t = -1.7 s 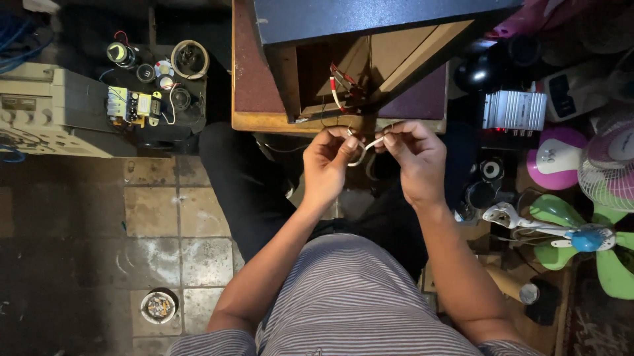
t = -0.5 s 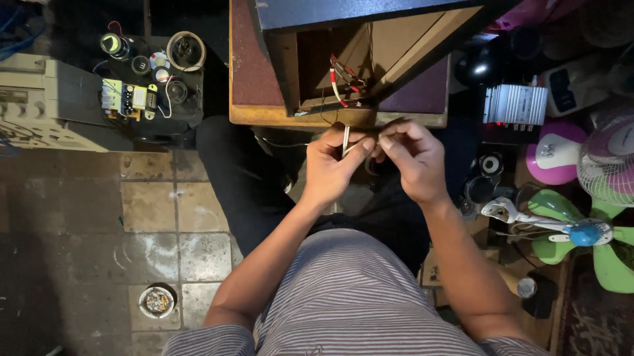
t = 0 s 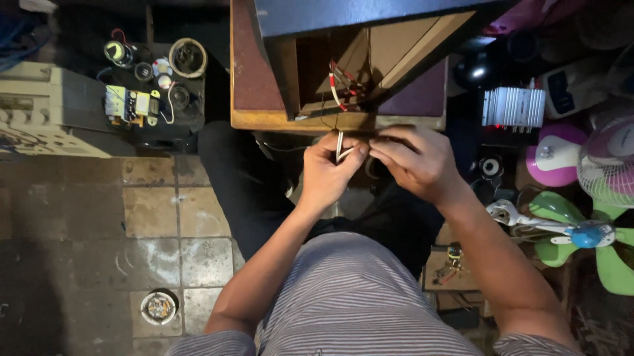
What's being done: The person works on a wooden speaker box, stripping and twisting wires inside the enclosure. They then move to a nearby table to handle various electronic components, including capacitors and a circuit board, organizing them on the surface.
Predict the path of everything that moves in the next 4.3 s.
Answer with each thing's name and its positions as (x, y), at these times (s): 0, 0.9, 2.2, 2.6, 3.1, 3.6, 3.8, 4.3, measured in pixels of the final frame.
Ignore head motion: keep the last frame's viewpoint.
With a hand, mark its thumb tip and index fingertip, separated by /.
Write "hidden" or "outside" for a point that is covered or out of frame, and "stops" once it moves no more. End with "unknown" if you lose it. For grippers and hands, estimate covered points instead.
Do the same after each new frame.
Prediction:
white electrical cable: (344, 152) (353, 154) (358, 152) (357, 153) (363, 153) (366, 154) (365, 163) (364, 173)
left hand: (365, 149)/(361, 149) (369, 154)/(365, 153) (372, 154)/(364, 152) (369, 155)/(363, 155) (361, 150)/(361, 157) (370, 156)/(369, 152) (376, 163)/(371, 159) (377, 167)/(373, 165)
right hand: (371, 150)/(369, 143) (391, 138)/(385, 165) (386, 142)/(382, 159) (379, 146)/(383, 164) (379, 144)/(377, 130) (380, 143)/(379, 148) (377, 146)/(380, 160) (373, 157)/(385, 172)

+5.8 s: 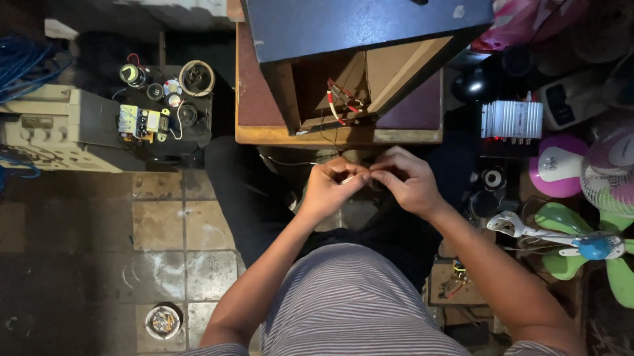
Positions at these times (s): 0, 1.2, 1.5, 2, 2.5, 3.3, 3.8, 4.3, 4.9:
white electrical cable: (365, 174) (375, 200) (350, 214) (321, 210) (364, 192) (573, 209) outside hidden (352, 181)
left hand: (367, 177)/(367, 175) (364, 174)/(362, 169) (360, 176)/(357, 174) (361, 176)/(358, 170) (363, 166)/(343, 166) (389, 162)/(387, 160) (406, 158)/(397, 139) (407, 148)/(406, 145) (326, 182)/(326, 174)
right hand: (373, 170)/(372, 166) (350, 107)/(343, 86) (319, 64)/(317, 69) (350, 91)/(348, 106) (380, 167)/(371, 157) (380, 178)/(377, 175) (398, 174)/(399, 165) (402, 171)/(400, 166) (369, 184)/(369, 183)

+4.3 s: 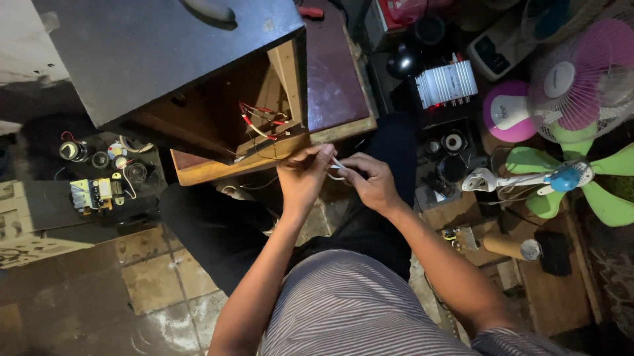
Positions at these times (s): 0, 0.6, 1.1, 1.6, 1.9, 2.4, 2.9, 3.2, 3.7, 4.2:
white electrical cable: (337, 165) (300, 186) (271, 197) (256, 209) stops
black box stand holding small parts: (114, 178) (114, 178) (114, 178) (114, 178) (114, 178) (109, 178) (105, 178) (107, 177) (108, 190) (110, 209)
left hand: (331, 147)/(330, 145) (276, 199)/(275, 192) (162, 242)/(158, 236) (107, 225)/(99, 229) (96, 212)/(97, 218) (84, 213)/(100, 222) (82, 211)/(107, 219) (93, 214)/(116, 219) (100, 225)/(121, 231) (90, 238)/(113, 247)
right hand: (338, 168)/(335, 164) (323, 187)/(325, 186) (298, 196)/(303, 193) (196, 170)/(215, 170) (155, 159)/(180, 162) (69, 110)/(102, 104) (56, 125)/(106, 123) (65, 124)/(108, 123) (62, 137)/(112, 136) (81, 151)/(126, 151)

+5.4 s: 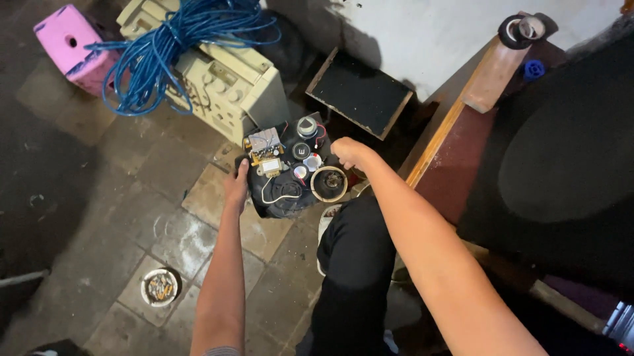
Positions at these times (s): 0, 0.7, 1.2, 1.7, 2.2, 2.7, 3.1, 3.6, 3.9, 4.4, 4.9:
left hand: (249, 155)/(243, 166) (238, 173)/(243, 178) (242, 215)/(227, 208) (294, 245)/(284, 229) (323, 263)/(326, 256) (310, 266)/(307, 259) (282, 268)/(278, 260) (224, 202)/(210, 190) (230, 152)/(231, 157) (242, 152)/(251, 163) (252, 149)/(253, 160)
right hand: (333, 150)/(336, 155) (376, 216)/(367, 198) (430, 304)/(439, 295) (445, 301)/(450, 291) (446, 311)/(450, 280) (415, 280)/(412, 251) (397, 264)/(392, 242) (370, 239)/(369, 220) (335, 170)/(343, 162) (330, 161)/(326, 169) (335, 180)/(328, 189)

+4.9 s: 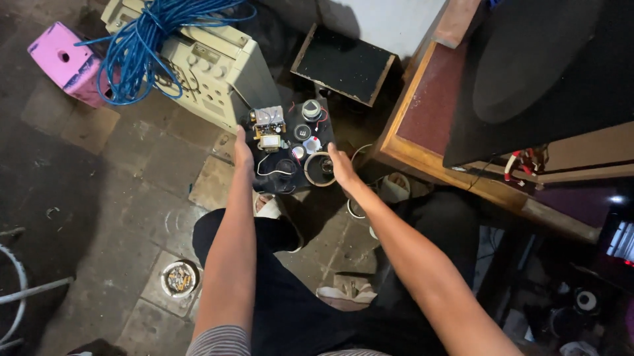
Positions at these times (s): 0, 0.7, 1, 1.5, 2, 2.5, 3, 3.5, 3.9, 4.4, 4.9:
black box stand holding small parts: (292, 148) (305, 142) (313, 134) (321, 124) (318, 131) stops
circuit board with transformer: (268, 129) (268, 129) (268, 129) (268, 129) (268, 129) (308, 85) (307, 89) (308, 87) (305, 80) (300, 65) (318, 14)
left hand: (244, 118)/(248, 134) (262, 103)/(260, 125) (273, 93)/(270, 113) (286, 74)/(282, 97) (301, 97)/(277, 76) (329, 97)/(294, 76) (324, 98)/(292, 80) (324, 98)/(291, 74) (323, 90)/(287, 67) (316, 79)/(282, 54) (332, 33)/outside
right hand: (329, 145)/(325, 158) (346, 148)/(343, 156) (351, 145)/(347, 152) (354, 143)/(354, 149) (355, 179)/(359, 177) (388, 216)/(381, 222) (387, 218)/(381, 227) (387, 219)/(382, 227) (387, 220)/(383, 228) (386, 219)/(383, 229) (383, 217)/(378, 225)

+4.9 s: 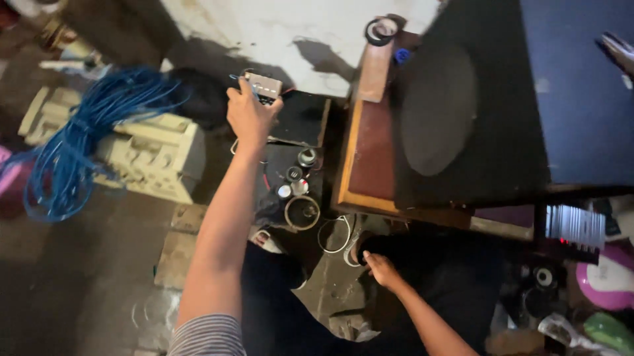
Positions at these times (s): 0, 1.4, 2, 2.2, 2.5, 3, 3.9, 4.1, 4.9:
circuit board with transformer: (262, 92) (279, 88) (275, 101) stops
left hand: (278, 104)/(241, 80) (293, 97)/(268, 80) (284, 120)/(262, 102) (308, 173)/(282, 152) (326, 206)/(291, 174) (281, 201)/(277, 189) (299, 203)/(298, 203) (305, 197)/(301, 189) (373, 148)/(368, 144)
right hand: (364, 251)/(361, 259) (376, 275)/(374, 283) (379, 247)/(376, 257) (382, 246)/(379, 256) (371, 252)/(371, 256) (314, 219)/(313, 201) (311, 214)/(314, 192) (311, 209)/(308, 185) (357, 203)/(373, 171)

